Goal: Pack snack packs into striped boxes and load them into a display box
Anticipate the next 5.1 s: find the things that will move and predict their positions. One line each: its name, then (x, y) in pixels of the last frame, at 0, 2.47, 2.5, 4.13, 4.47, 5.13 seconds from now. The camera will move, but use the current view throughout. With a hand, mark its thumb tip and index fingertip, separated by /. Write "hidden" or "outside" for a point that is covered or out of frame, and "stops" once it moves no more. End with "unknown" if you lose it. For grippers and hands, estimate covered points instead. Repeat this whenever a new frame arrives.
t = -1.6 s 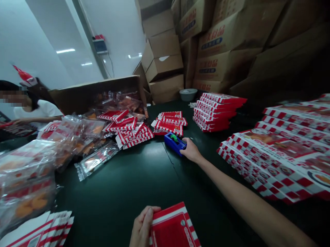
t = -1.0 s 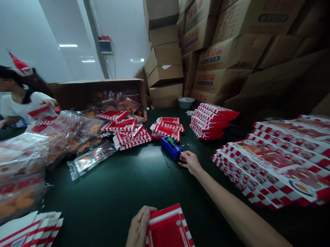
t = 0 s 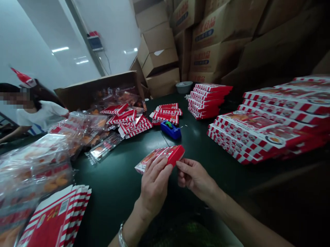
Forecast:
red-and-white striped snack box: (160, 159) (254, 140) (260, 134) hidden hidden hidden
red-and-white striped snack box: (169, 111) (169, 111) (169, 111) (166, 109) (169, 123) (175, 162)
clear plastic snack pack: (105, 148) (105, 148) (105, 148) (105, 148) (106, 141) (132, 172)
left hand: (166, 171)/(173, 166) (210, 125)/(202, 119) (210, 121)/(202, 115) (151, 139)/(153, 133) (108, 152)/(107, 143) (132, 165)/(131, 160)
right hand: (176, 161)/(181, 169) outside outside (170, 111)/(169, 106) unknown

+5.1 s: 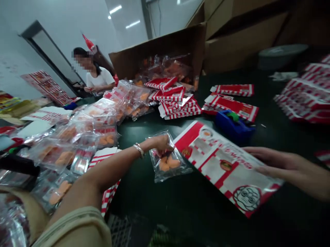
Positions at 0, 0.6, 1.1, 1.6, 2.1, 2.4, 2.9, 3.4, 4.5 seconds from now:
red-and-white striped snack box: (225, 167) (255, 181) (254, 208) (236, 202) (232, 190) (239, 186) (223, 190) (232, 229) outside
clear plastic snack pack: (168, 156) (169, 167) (167, 184) (177, 217) (184, 185) (181, 179) (218, 192) hidden hidden
left hand: (170, 150)/(168, 144) (168, 166)/(170, 155) (168, 177)/(165, 159) (175, 198)/(182, 180) (179, 165)/(180, 157) (169, 180)/(164, 180) (206, 186)/(205, 175) (200, 189)/(188, 166) (223, 201)/(215, 197)
right hand: (250, 161)/(236, 153) (251, 198)/(239, 155) (266, 236)/(235, 182) (253, 224)/(227, 183) (254, 217)/(233, 169) (281, 191)/(260, 181) (240, 206)/(226, 175) (255, 202)/(236, 177) (252, 212)/(252, 210)

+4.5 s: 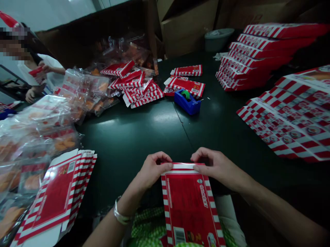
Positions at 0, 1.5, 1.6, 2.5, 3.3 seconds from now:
red-and-white striped snack box: (190, 208) hidden hidden (175, 168) (170, 148)
right hand: (193, 166)/(195, 164) (191, 93)/(192, 96) (192, 92)/(192, 94) (197, 94)/(195, 98) (195, 155)/(190, 166)

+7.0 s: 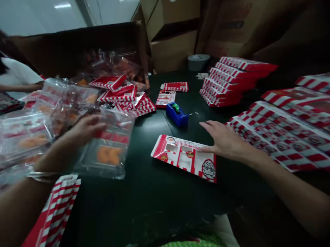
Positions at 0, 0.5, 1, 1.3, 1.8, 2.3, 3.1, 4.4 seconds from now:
red-and-white striped snack box: (186, 157) (190, 161) (205, 165) (203, 169) (189, 171) (186, 170) (177, 157) (189, 246)
clear plastic snack pack: (107, 144) (126, 165) (149, 173) (137, 178) (141, 196) (147, 182) hidden hidden
left hand: (103, 125)/(104, 122) (128, 148)/(128, 143) (146, 166)/(152, 155) (142, 158)/(138, 157) (148, 175)/(154, 157) (141, 157)/(142, 153) (162, 161)/(157, 147) (160, 193)/(160, 193)
right hand: (194, 150)/(195, 125) (197, 176)/(184, 149) (215, 186)/(200, 151) (221, 191)/(204, 156) (206, 183)/(189, 158) (201, 184)/(185, 157) (185, 174)/(175, 158) (190, 187)/(191, 191)

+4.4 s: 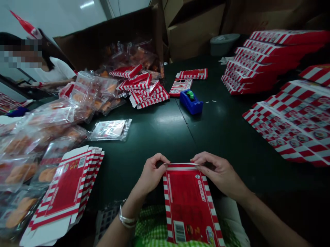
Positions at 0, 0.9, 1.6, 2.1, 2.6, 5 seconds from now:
left hand: (168, 165)/(168, 165) (175, 161)/(178, 167) (174, 163)/(178, 170) (172, 160)/(177, 169) (172, 167)/(178, 165) unknown
right hand: (197, 163)/(197, 168) (193, 162)/(192, 169) (196, 167)/(194, 168) (193, 163)/(189, 167) (205, 168)/(194, 164) (200, 104)/(199, 106)

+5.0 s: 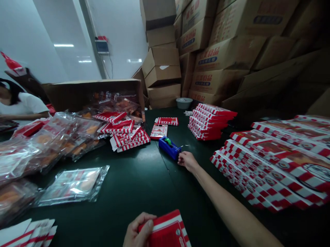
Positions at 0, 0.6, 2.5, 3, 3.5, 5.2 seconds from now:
red-and-white striped snack box: hidden (157, 200) outside (282, 148) (283, 141) (270, 138)
right hand: (177, 150)/(176, 151) (212, 240)/outside outside outside outside/(317, 155) (280, 217)/(313, 210)

